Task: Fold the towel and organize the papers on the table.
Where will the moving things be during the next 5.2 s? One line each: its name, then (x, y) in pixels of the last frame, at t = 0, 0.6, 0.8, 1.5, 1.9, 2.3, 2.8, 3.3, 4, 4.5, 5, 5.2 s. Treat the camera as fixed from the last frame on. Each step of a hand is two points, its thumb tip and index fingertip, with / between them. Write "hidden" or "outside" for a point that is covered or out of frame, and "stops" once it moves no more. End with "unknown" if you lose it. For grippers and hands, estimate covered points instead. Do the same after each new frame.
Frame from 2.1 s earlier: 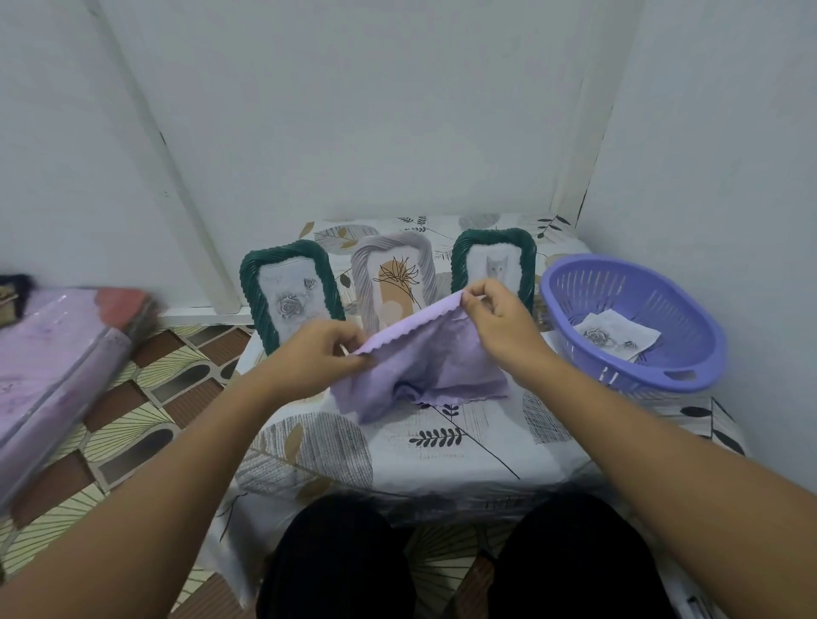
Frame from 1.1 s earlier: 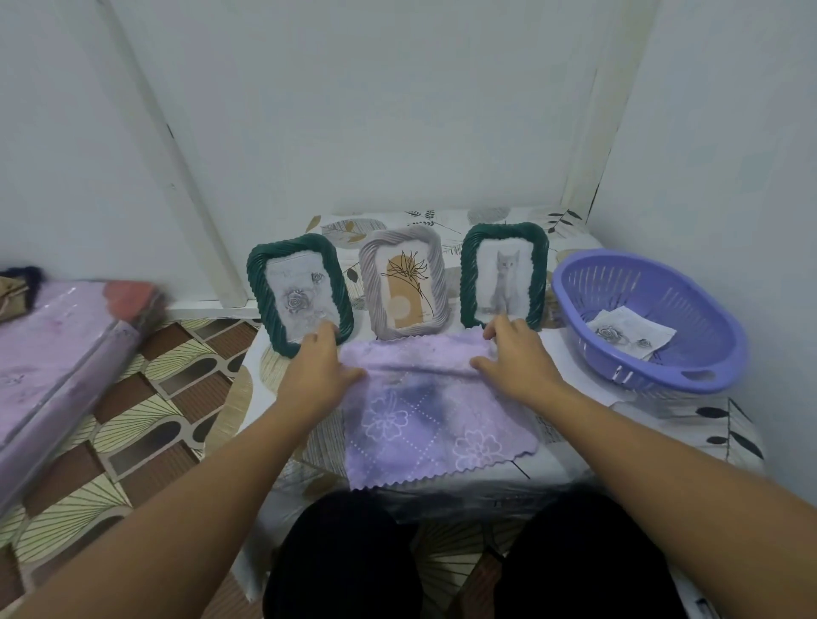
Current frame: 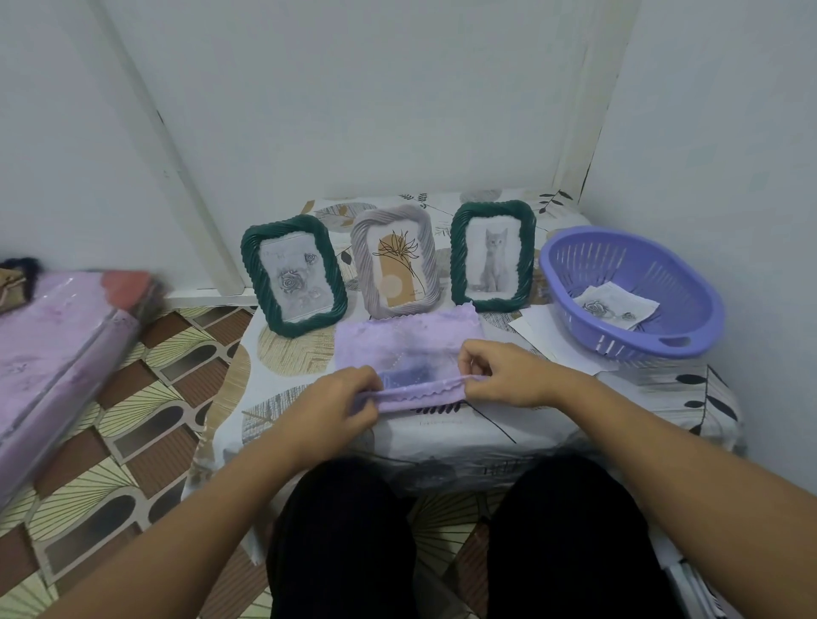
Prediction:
lilac towel: (411, 360) (416, 360) (416, 362) (413, 361) (413, 360) (425, 351) (395, 352) (403, 355) (393, 362) (401, 361) (394, 348) (399, 355)
left hand: (375, 404)/(378, 401) (357, 345)/(350, 339) (349, 338)/(346, 340) (343, 337)/(335, 335) (340, 335)/(335, 341) (420, 343)/(415, 334) (472, 355)/(454, 353) (453, 372)/(428, 384) (397, 373)/(377, 368) (385, 369)/(374, 356) (411, 394)/(399, 393) (387, 375)/(377, 384)
right hand: (469, 388)/(468, 378) (464, 317)/(466, 302) (463, 315)/(470, 306) (468, 318)/(478, 316) (470, 318)/(477, 322) (468, 321)/(477, 323) (465, 320)/(474, 317) (482, 329)/(484, 322) (425, 349)/(430, 337) (444, 355)/(454, 354) (417, 376)/(416, 363) (433, 384)/(433, 375)

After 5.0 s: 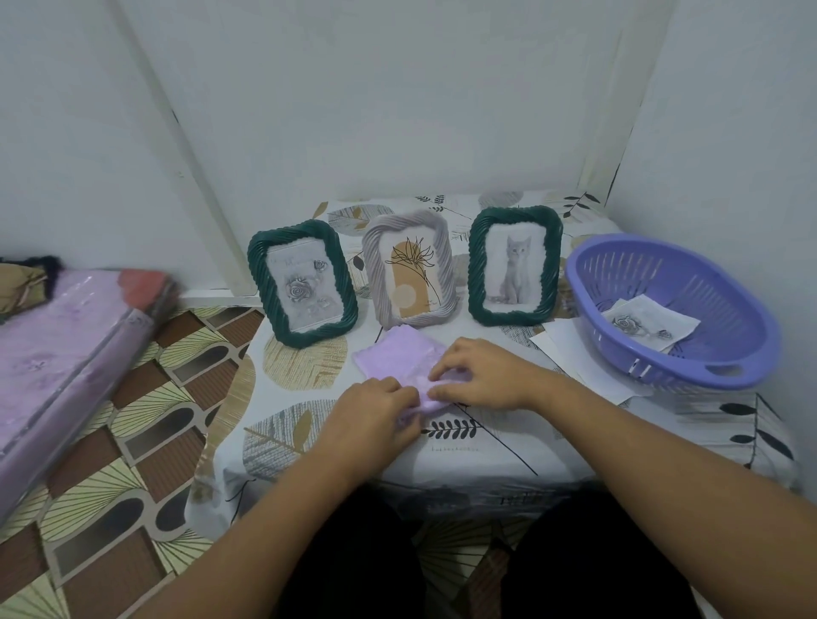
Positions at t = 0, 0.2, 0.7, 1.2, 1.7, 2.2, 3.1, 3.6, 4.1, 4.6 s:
lilac towel: (406, 361) (411, 369) (401, 372) (401, 370) (401, 373) (331, 374) (283, 392) stops
stack of white printed papers: (582, 359) (582, 359) (582, 359) (582, 359) (582, 359) (582, 359) (582, 359) (582, 359) (601, 369) (607, 366)
purple plastic basket: (671, 313) (671, 313) (671, 313) (671, 313) (671, 313) (671, 313) (671, 313) (671, 313) (678, 303) (687, 300)
left hand: (423, 417)/(410, 414) (397, 396)/(386, 405) (374, 353)/(361, 352) (373, 366)/(359, 341) (371, 367)/(366, 363) (297, 376)/(291, 388) (368, 349)/(358, 361) (550, 349)/(542, 353) (588, 357)/(580, 346) (587, 354)/(595, 346)
right hand: (430, 396)/(429, 381) (447, 406)/(447, 395) (422, 353)/(430, 339) (422, 352)/(442, 341) (421, 363)/(438, 362) (341, 342)/(357, 321) (418, 323)/(429, 324) (592, 328)/(617, 320) (606, 341)/(640, 358) (608, 347)/(643, 355)

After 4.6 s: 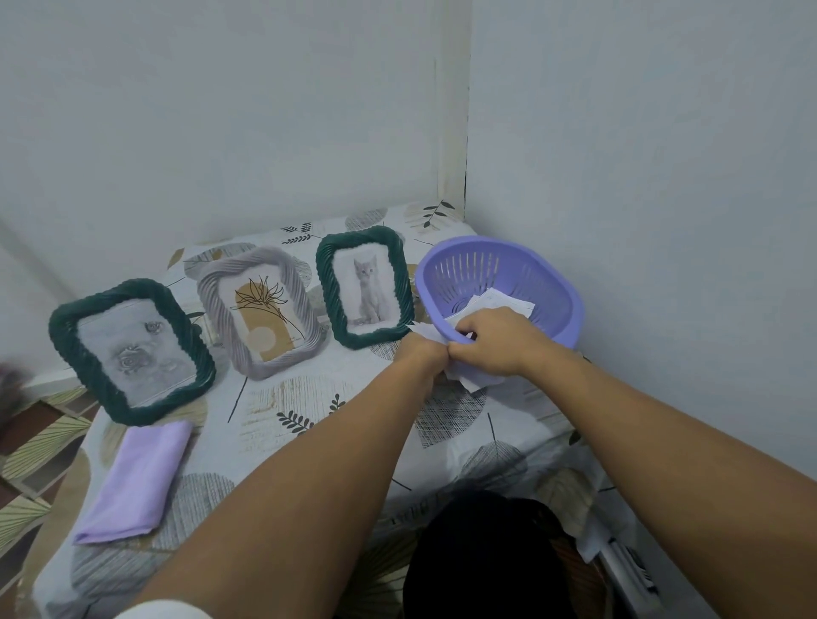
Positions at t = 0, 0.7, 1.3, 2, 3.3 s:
stack of white printed papers: (460, 365) (400, 346) (396, 267) (441, 288) (485, 321)
left hand: (443, 358)/(450, 349) (388, 354)/(389, 341) (406, 300)/(412, 307) (421, 276)/(425, 272) (432, 295)/(418, 309)
right hand: (453, 348)/(480, 350) (449, 347)/(478, 353) (392, 285)/(390, 293) (447, 282)/(437, 271) (500, 246)/(517, 225)

